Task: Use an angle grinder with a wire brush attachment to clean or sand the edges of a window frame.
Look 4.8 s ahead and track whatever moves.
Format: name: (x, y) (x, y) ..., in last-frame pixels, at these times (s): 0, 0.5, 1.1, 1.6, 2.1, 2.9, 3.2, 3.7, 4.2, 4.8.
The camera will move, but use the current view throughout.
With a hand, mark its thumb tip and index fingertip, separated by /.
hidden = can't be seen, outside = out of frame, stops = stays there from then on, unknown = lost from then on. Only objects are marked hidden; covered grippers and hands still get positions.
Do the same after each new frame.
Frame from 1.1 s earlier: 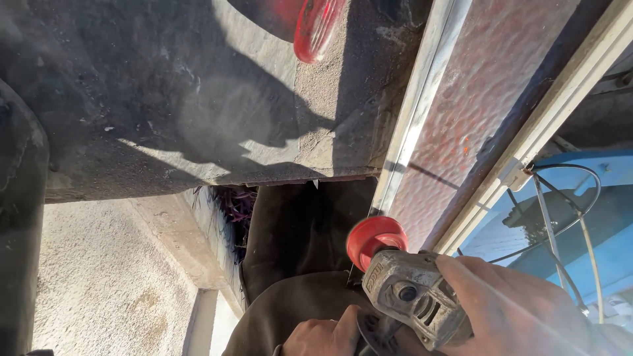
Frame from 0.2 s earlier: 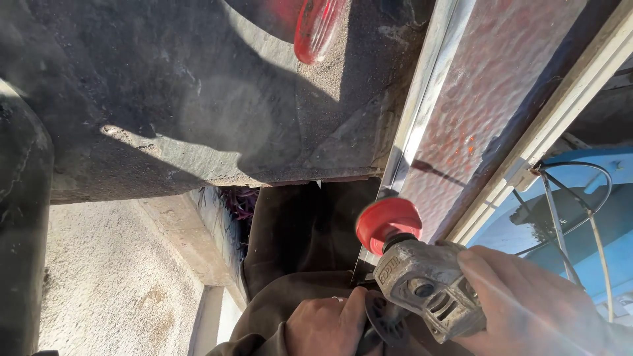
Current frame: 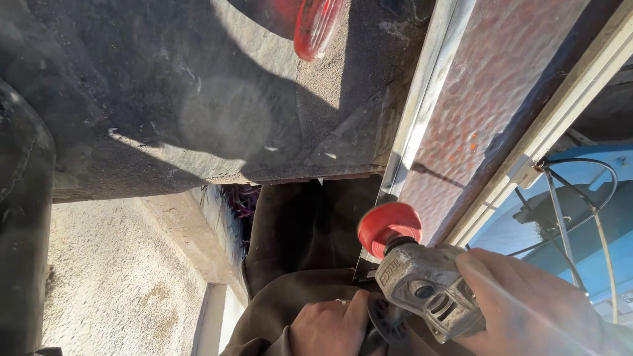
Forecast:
angle grinder with red wire cup brush: (419, 280) (436, 249) (425, 272) (442, 252) (436, 263) (463, 232) (470, 229) (464, 230) (458, 225) (453, 231)
left hand: (359, 318)/(358, 294) (378, 329)/(360, 283) (362, 323)/(348, 304) (366, 321)/(352, 290) (370, 335)/(353, 298) (377, 340)/(354, 301) (395, 347)/(368, 299) (412, 333)/(393, 277) (415, 333)/(388, 275) (413, 328)/(382, 267)
right hand: (449, 319)/(468, 253) (460, 299)/(491, 223) (445, 340)/(476, 251) (459, 307)/(489, 234) (452, 312)/(479, 242) (462, 303)/(512, 222) (469, 287)/(527, 213) (491, 275)/(525, 195) (495, 273)/(522, 189) (487, 276)/(522, 189)

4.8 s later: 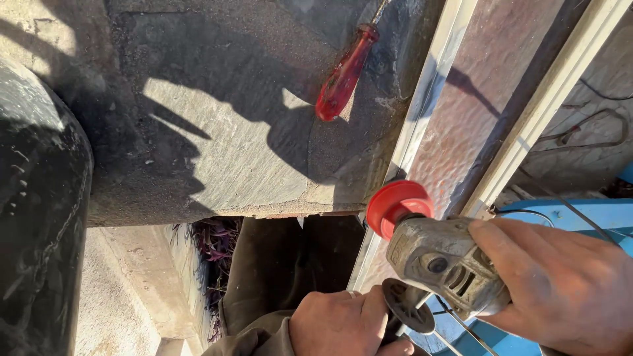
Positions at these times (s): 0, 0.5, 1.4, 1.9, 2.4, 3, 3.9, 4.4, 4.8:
angle grinder with red wire cup brush: (433, 255) (447, 237) (453, 233) (464, 210) (449, 243) (466, 213) (464, 221) (485, 177) (504, 144)
left hand: (404, 344)/(373, 292) (398, 329)/(377, 291) (410, 337)/(384, 295) (421, 320)/(401, 268) (408, 340)/(389, 285) (420, 321)/(395, 261) (420, 326)/(390, 270) (426, 296)/(395, 252) (427, 275)/(392, 234)
right hand: (462, 293)/(483, 218) (461, 286)/(500, 204) (476, 280)/(501, 199) (483, 260)/(515, 169) (481, 288)/(496, 202) (484, 256)/(527, 168) (484, 265)/(523, 174) (480, 244)/(515, 180) (493, 224)/(516, 165)

